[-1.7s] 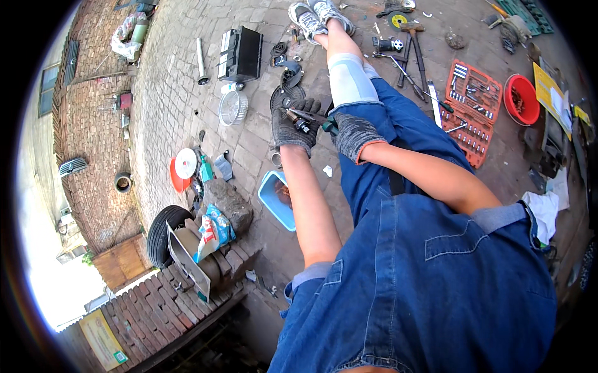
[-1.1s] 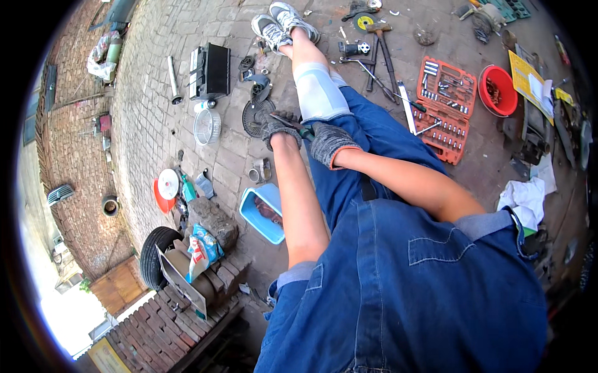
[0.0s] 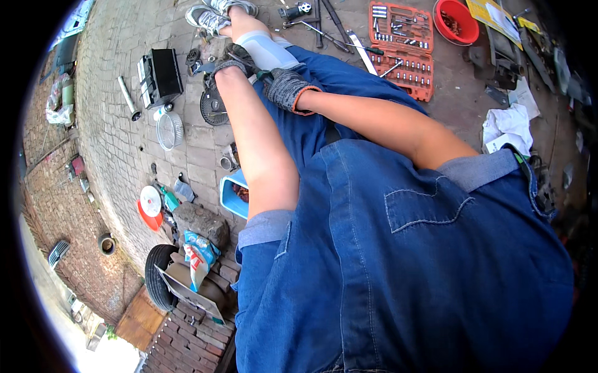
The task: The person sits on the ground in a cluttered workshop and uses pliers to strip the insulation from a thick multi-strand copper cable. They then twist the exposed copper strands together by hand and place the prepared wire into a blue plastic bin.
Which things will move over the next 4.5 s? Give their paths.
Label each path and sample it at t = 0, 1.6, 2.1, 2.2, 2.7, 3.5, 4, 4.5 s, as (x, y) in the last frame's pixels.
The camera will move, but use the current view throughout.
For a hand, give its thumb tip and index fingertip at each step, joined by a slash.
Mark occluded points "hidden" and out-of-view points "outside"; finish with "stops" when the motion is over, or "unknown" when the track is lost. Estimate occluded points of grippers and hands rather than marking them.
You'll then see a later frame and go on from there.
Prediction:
green-handled needle-nose pliers: (256, 72) (267, 86) (271, 91) (270, 87) (259, 95) (254, 115) (252, 120) (260, 116)
small motor armature: hidden (236, 95) (231, 99) (231, 93) (225, 100) (220, 117) (223, 125) (234, 117)
bundle of copper wire strands: hidden hidden hidden hidden hidden (209, 103) (216, 106) (222, 108)
left hand: (196, 35)/(221, 33) (217, 84)/(227, 80) (222, 89)/(223, 87) (219, 89)/(222, 89) (210, 91)/(211, 87) (200, 110)/(202, 109) (203, 117)/(207, 115) (208, 114)/(225, 105)
right hand: (263, 87)/(275, 80) (276, 106)/(275, 97) (283, 115)/(278, 107) (282, 116)/(277, 108) (279, 118)/(273, 112) (272, 131)/(262, 111) (271, 133)/(264, 114) (273, 131)/(275, 118)

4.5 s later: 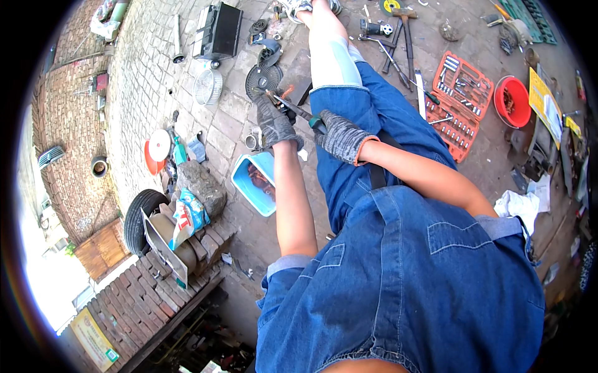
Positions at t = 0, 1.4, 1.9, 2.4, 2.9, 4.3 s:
green-handled needle-nose pliers: (308, 117) (307, 118) (308, 131) (339, 151) (348, 142) (360, 157)
small motor armature: (283, 108) (279, 99) (277, 110) (269, 130) (263, 146) (299, 109)
bundle of copper wire strands: (276, 95) (283, 94) (282, 110) (311, 127) (315, 121) (321, 138)
left hand: (260, 95)/(278, 93) (276, 88)/(265, 86) (270, 89)/(281, 104) (271, 110)/(269, 115) (248, 143)/(265, 144) (306, 151)/(308, 135)
right hand: (316, 137)/(321, 125) (319, 141)/(319, 138) (322, 150)/(323, 149) (353, 159)/(352, 155) (351, 166)/(355, 162) (367, 181)/(364, 162)

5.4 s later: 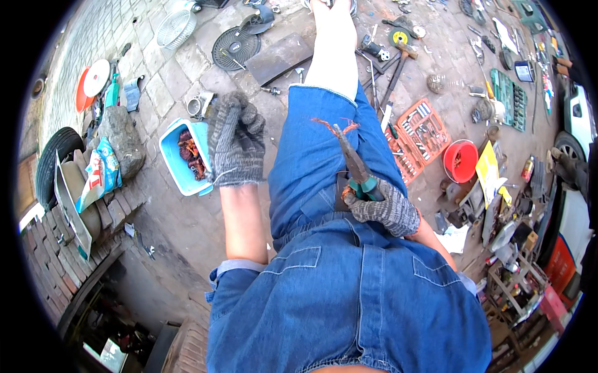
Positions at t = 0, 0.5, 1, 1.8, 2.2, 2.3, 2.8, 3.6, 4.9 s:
green-handled needle-nose pliers: (359, 173) (353, 173) (333, 167) (317, 163) (313, 167) (314, 167) (312, 167) (296, 168) (302, 199)
bundle of copper wire strands: (334, 129) (327, 131) (307, 126) (285, 124) (279, 126) (277, 126) (271, 135) hidden (240, 181)
left hand: (239, 104)/(245, 97) (279, 106)/(287, 101) (291, 117)/(302, 117) (245, 102)/(264, 101) (221, 110)/(238, 99) (235, 113)/(256, 103) (225, 124)/(230, 116) (250, 122)/(257, 114) (135, 133)/(139, 125)
right hand: (350, 208)/(346, 194) (348, 207)/(344, 189) (328, 196)/(330, 182) (318, 188)/(317, 176) (323, 208)/(314, 198) (324, 209)/(314, 198) (317, 190)/(318, 175) (313, 193)/(316, 170) (318, 217)/(315, 198)

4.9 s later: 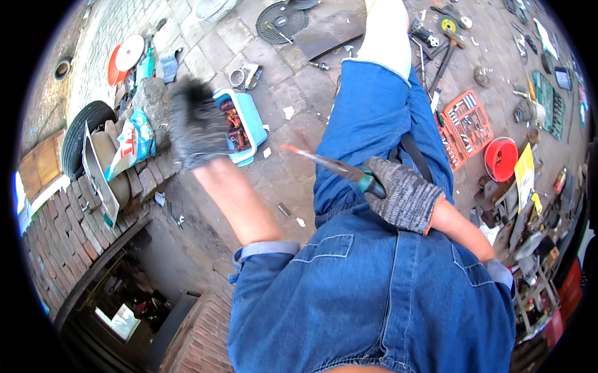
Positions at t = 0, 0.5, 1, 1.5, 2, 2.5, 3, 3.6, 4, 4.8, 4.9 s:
green-handled needle-nose pliers: (355, 174) (378, 186) (380, 180) (378, 165) (387, 159) (379, 158) (386, 152) (379, 152) (379, 152) (363, 163) (360, 163)
bundle of copper wire strands: (292, 149) (326, 149) (331, 142) (338, 122) (347, 124) (346, 115) (352, 112) (347, 107) (351, 109) (328, 124) (324, 126)
left hand: (179, 93)/(185, 85) (336, 176)/(322, 126) (336, 163)/(315, 142) (334, 140)/(322, 128) (349, 145)/(341, 130) (342, 140)/(341, 131) (341, 141)/(344, 132) (336, 132)/(327, 123) (340, 137)/(333, 124) (319, 145)/(324, 135) (317, 148)/(321, 139)
right hand: (370, 194)/(368, 174) (380, 208)/(375, 181) (380, 214)/(374, 190) (372, 201)/(370, 187) (382, 195)/(378, 169) (378, 193)/(370, 159) (386, 179)/(386, 146) (383, 179)/(381, 141) (386, 177)/(383, 142) (375, 179)/(372, 153) (373, 179)/(370, 156)

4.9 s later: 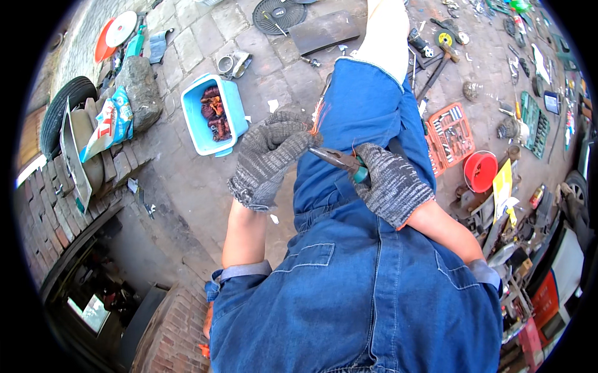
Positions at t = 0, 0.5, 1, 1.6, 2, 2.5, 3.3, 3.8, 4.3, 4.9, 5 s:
green-handled needle-nose pliers: (348, 162) (346, 137) (342, 158) (343, 148) (339, 155) (345, 166) (348, 167) (348, 173) (376, 137) (319, 24) (317, 27)
bundle of copper wire strands: (316, 121) (301, 96) (297, 124) (301, 112) (292, 123) (306, 129) (312, 124) (290, 132) (233, 98) (279, 97) (282, 92)
left hand: (308, 143)/(312, 134) (301, 103)/(296, 89) (249, 84)/(252, 80) (268, 101)/(276, 96) (276, 97)/(277, 87) (236, 104)/(272, 101) (272, 115)/(286, 108) (292, 146)/(306, 139) (236, 90)/(251, 86) (288, 100)/(294, 101) (291, 95)/(296, 97)
right hand: (360, 180)/(359, 156) (362, 155)/(364, 133) (353, 177)/(355, 157) (354, 168)/(356, 146) (354, 172)/(353, 149) (353, 180)/(352, 155) (349, 181)/(352, 156) (346, 197)/(346, 179) (381, 168)/(367, 151) (318, 32)/(331, 31) (313, 27)/(325, 30)

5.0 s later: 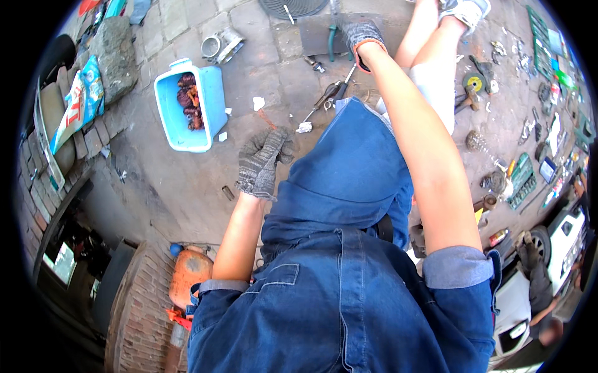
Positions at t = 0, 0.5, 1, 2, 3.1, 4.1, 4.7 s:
bundle of copper wire strands: (270, 124) (276, 132) (317, 155) (333, 212) (365, 200) hidden hidden
left hand: (279, 132)/(286, 132) (289, 145)/(302, 145) (315, 181)/(332, 168) (323, 231)/(323, 210) (339, 233)/(350, 221) (261, 257)/(271, 247) (262, 282)/(266, 275)
right hand: (332, 25)/(344, 29) (339, 138)/(322, 109) (370, 204)/(346, 187) (342, 229)/(340, 209) (397, 184)/(383, 189) (278, 295)/(282, 281) (258, 294)/(255, 282)

